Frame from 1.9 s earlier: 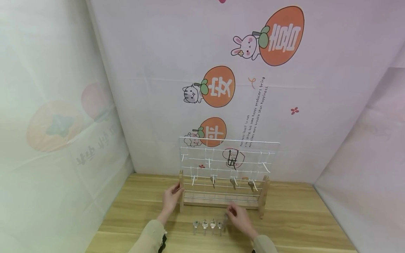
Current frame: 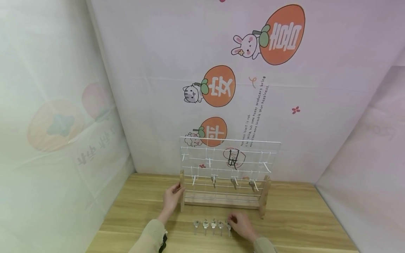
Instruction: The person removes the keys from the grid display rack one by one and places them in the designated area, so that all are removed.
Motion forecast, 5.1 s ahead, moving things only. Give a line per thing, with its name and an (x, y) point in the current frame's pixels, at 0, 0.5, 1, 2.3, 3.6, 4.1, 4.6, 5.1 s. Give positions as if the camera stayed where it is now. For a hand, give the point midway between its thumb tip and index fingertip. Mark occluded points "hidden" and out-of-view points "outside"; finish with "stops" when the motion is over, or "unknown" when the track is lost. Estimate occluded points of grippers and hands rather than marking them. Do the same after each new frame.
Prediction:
right hand: (231, 222) (231, 222) (231, 221) (222, 194) (218, 181) stops

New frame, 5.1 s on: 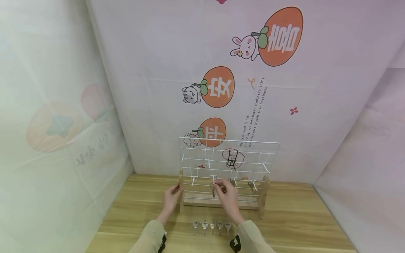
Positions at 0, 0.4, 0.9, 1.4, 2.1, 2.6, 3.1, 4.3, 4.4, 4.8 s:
silver key: (213, 189) (213, 191) (218, 198) (225, 206) (232, 216) (234, 224) (235, 225) stops
right hand: (218, 184) (218, 186) (223, 194) (232, 201) (239, 212) (241, 218) (242, 221) (244, 225) stops

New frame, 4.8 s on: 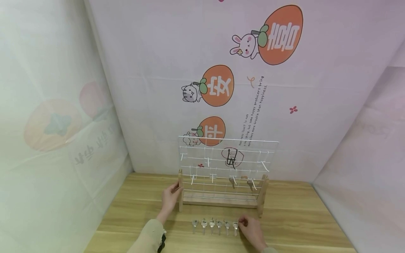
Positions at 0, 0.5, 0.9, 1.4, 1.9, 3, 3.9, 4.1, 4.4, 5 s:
silver key: (232, 181) (232, 181) (232, 181) (232, 181) (231, 182) (231, 185) (232, 188) (233, 189) (233, 190) (235, 196)
right hand: (243, 224) (243, 218) (243, 205) (241, 190) (238, 182) (237, 181) (239, 185) (240, 186) (241, 187) (243, 193)

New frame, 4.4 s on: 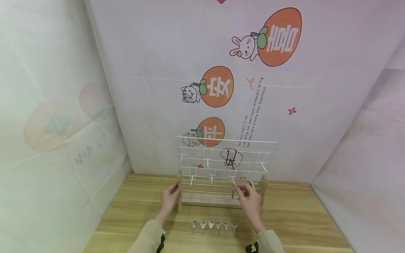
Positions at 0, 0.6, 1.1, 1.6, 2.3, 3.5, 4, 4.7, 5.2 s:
silver key: (232, 190) (234, 196) (239, 208) (243, 219) (244, 227) stops
right hand: (240, 188) (242, 194) (246, 204) (250, 215) (251, 222) stops

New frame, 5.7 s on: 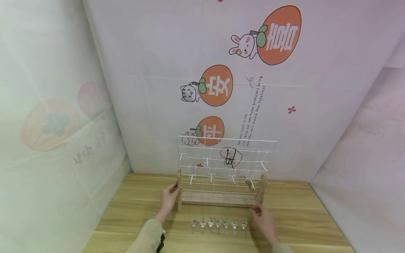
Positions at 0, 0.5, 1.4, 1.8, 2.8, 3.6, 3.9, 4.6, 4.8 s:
silver key: (249, 183) (249, 183) (248, 183) (248, 185) (250, 188) (252, 192) (253, 195) (255, 201) (255, 206)
right hand: (256, 211) (257, 196) (254, 183) (254, 183) (257, 186) (259, 190) (259, 191) (261, 198) (261, 202)

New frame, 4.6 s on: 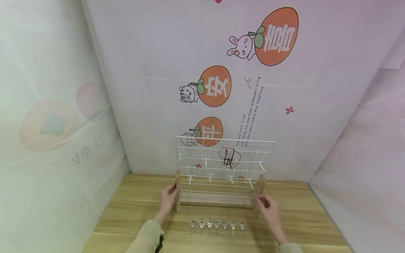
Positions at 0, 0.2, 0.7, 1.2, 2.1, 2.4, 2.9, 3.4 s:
silver key: (254, 201) (254, 206) (253, 217) (252, 223) (251, 227) stops
right hand: (259, 199) (259, 202) (258, 213) (259, 218) (258, 222) stops

